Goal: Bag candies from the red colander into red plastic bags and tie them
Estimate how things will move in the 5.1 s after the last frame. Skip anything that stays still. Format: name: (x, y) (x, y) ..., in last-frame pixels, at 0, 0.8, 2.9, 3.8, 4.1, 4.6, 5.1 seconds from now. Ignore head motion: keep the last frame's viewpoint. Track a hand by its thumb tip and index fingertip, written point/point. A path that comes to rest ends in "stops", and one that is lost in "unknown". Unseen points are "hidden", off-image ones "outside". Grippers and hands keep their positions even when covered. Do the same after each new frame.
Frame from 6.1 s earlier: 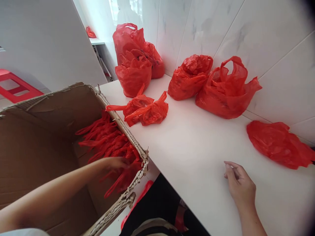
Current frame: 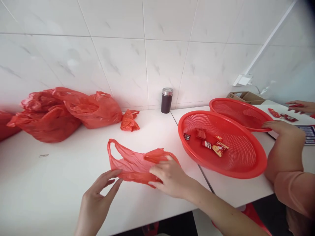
red plastic bag: (142, 165) (155, 198) (143, 181) (145, 188) (152, 181) (155, 178) (154, 180)
red and yellow candy packet: (201, 134) (201, 134) (201, 134) (194, 135) (200, 130) (160, 177) (160, 177)
left hand: (121, 177)/(120, 171) (149, 202)/(156, 186) (135, 199)/(143, 180) (123, 201)/(120, 179) (131, 191)/(128, 169) (138, 185)/(134, 164) (134, 190)/(130, 168)
right hand: (148, 182)/(152, 179) (166, 227)/(182, 228) (159, 186)/(152, 158) (195, 143)/(191, 131) (196, 127)/(193, 125) (177, 138)/(169, 139) (191, 137)/(187, 137)

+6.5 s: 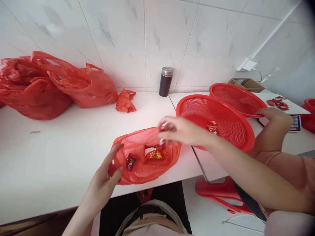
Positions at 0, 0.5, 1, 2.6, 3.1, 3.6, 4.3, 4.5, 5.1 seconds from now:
red plastic bag: (145, 156) (144, 157) (143, 157) (134, 166) (103, 168) (120, 163) (111, 145) (114, 144) (115, 147)
red candy packet with white lettering: (163, 139) (141, 154) (141, 154) hidden hidden hidden hidden hidden hidden
left hand: (123, 163)/(119, 144) (120, 166)/(118, 146) (120, 165)/(117, 146) (33, 149)/(34, 155) outside (94, 113)/(110, 95) (119, 100)/(113, 121) (113, 99)/(118, 118) (119, 115)/(124, 123)
right hand: (161, 134)/(160, 128) (199, 124)/(202, 115) (204, 130)/(204, 127) (170, 149)/(195, 145) (174, 122)/(195, 123) (133, 92)/(139, 80) (131, 112)/(122, 102) (132, 107)/(124, 100) (126, 125)/(119, 120)

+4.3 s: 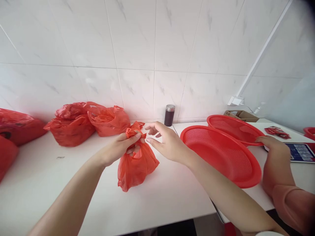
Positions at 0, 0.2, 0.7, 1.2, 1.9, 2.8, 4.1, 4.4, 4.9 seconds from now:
red plastic bag: (136, 164) (137, 164) (140, 164) (151, 171) (140, 171) (151, 167) (153, 166) (153, 170) (151, 168)
left hand: (143, 134)/(138, 147) (140, 133)/(140, 145) (142, 143)/(144, 149) (139, 148)/(147, 143) (118, 164)/(123, 162) (140, 163)/(142, 160) (138, 170)/(145, 165) (142, 161)/(147, 157) (142, 155)/(143, 160)
right hand: (150, 141)/(145, 135) (150, 138)/(147, 134) (149, 149)/(145, 146) (149, 142)/(145, 147) (146, 159)/(153, 158) (159, 151)/(160, 150) (170, 139)/(169, 140) (154, 158)/(155, 153) (154, 152)/(155, 157)

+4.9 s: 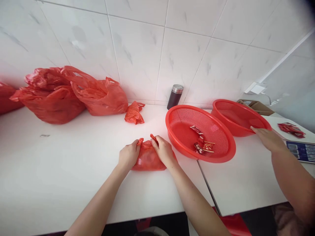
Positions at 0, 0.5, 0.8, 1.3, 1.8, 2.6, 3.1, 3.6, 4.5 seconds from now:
red plastic bag: (149, 157) (148, 155) (148, 155) (148, 156) (146, 161) (143, 171) (147, 170) outside outside
red plastic bag: (134, 113) (134, 113) (134, 113) (134, 113) (134, 113) (134, 113) (134, 113) (134, 113) (147, 148)
left hand: (139, 142)/(140, 147) (139, 141)/(138, 145) (138, 142)/(138, 145) (138, 140)/(139, 145) (138, 143)/(138, 150) (114, 173)/(116, 180) (142, 156)/(143, 156) (74, 139)/(63, 132) (132, 146)/(135, 144)
right hand: (153, 140)/(154, 145) (153, 138)/(154, 141) (153, 138)/(154, 142) (153, 139)/(153, 142) (155, 136)/(154, 141) (160, 135)/(156, 140) (165, 133)/(157, 138) (155, 138)/(154, 140) (145, 145)/(145, 135)

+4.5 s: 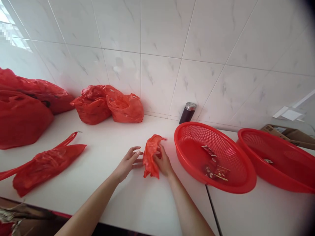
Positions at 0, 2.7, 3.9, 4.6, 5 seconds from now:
red plastic bag: (153, 156) (122, 183) (151, 203) (152, 222) (153, 215)
long red and white candy packet: (209, 151) (209, 151) (209, 151) (204, 163) (205, 164)
left hand: (140, 151)/(144, 151) (87, 168)/(89, 165) (118, 192)/(130, 183) (119, 206)/(131, 179) (127, 201)/(137, 173)
right hand: (152, 153)/(154, 144) (142, 192)/(145, 181) (194, 184)/(188, 171) (206, 179)/(203, 167) (207, 167)/(207, 165)

